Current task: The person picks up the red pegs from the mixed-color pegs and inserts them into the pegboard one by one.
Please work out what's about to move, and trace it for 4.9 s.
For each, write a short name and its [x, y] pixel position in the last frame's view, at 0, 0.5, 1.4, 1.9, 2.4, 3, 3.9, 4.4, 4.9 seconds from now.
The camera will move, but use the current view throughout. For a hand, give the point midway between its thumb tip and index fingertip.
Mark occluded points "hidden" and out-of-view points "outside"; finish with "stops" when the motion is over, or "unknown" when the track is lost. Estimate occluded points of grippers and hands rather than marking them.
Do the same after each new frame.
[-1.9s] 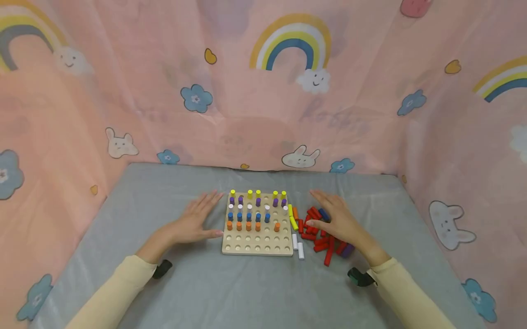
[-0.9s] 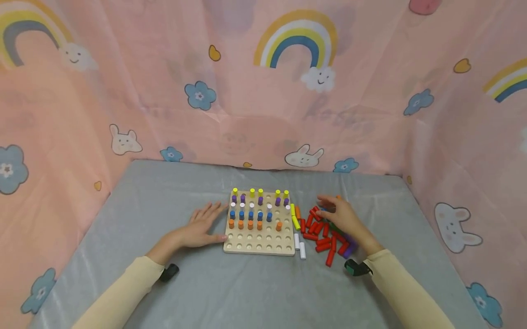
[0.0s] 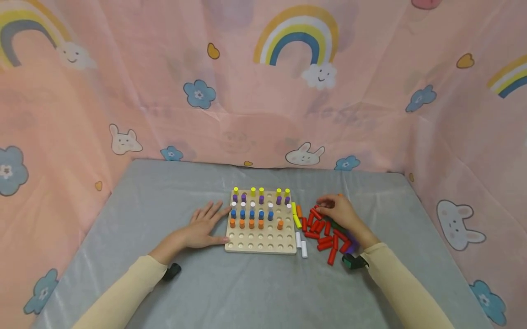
red peg: [317, 207] [318, 207] [319, 200] [317, 198] [313, 199] [303, 206] [284, 214] [272, 218] [259, 222]
right hand: [324, 205] [324, 207] [323, 201] [321, 200] [318, 201] [308, 208] [289, 215] [278, 219] [264, 224]

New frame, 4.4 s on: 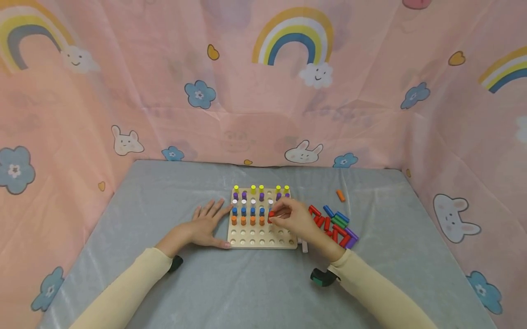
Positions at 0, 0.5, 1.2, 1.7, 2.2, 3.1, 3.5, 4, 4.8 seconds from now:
red peg: [273, 214] [259, 218] [245, 221] [236, 223] [234, 225] stops
right hand: [278, 216] [265, 220] [251, 222] [242, 224] stops

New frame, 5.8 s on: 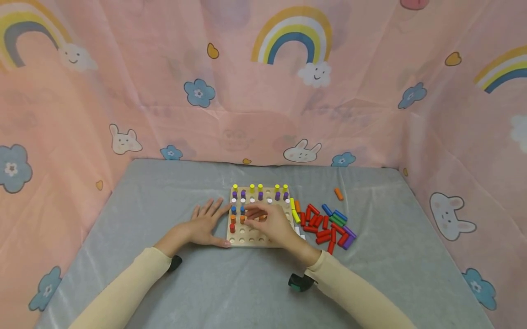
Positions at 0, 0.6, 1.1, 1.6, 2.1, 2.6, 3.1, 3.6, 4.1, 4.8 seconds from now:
red peg: [314, 209] [314, 209] [314, 209] [314, 209] [314, 209] [314, 209] [311, 207] [311, 207] [309, 201] [295, 202]
right hand: [252, 215] [282, 209] [303, 203] [313, 199] [316, 201] [317, 204] [316, 206] [317, 207] [316, 202] [300, 204]

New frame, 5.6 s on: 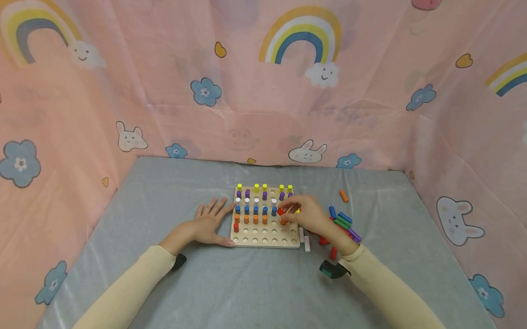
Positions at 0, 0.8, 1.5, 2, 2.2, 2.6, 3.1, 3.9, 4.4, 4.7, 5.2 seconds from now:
red peg: [281, 211] [267, 216] [258, 218] [254, 219] [253, 219] [249, 221] [248, 222] [247, 224] stops
right hand: [287, 213] [272, 218] [265, 219] [260, 220] [259, 220] [256, 222] [254, 224] stops

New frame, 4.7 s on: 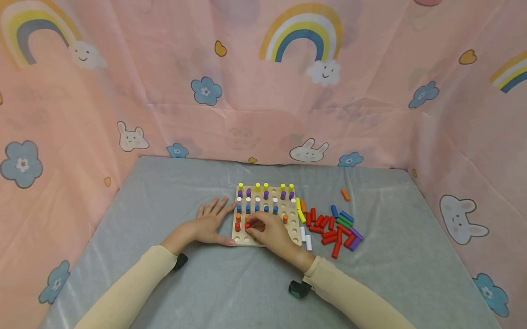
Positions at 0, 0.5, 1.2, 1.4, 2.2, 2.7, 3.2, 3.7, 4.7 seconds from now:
right hand: [254, 226] [253, 225] [258, 219] [261, 217] [284, 208] [302, 197] [317, 197] [320, 205] [318, 210]

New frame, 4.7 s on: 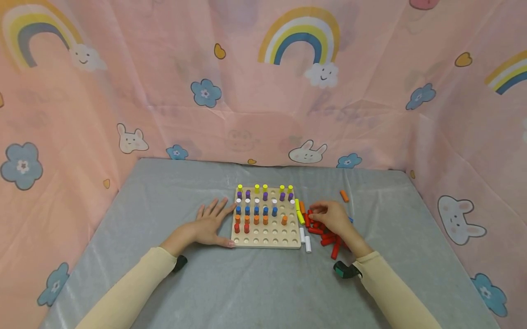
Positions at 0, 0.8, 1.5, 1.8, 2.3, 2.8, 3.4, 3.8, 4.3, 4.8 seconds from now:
red peg: [311, 214] [311, 213] [312, 207] [310, 205] [299, 206] [291, 209] [282, 214] [277, 216] [271, 218] [265, 219]
right hand: [317, 211] [316, 212] [317, 206] [314, 204] [305, 206] [297, 209] [287, 214] [281, 217] [276, 218] [270, 221]

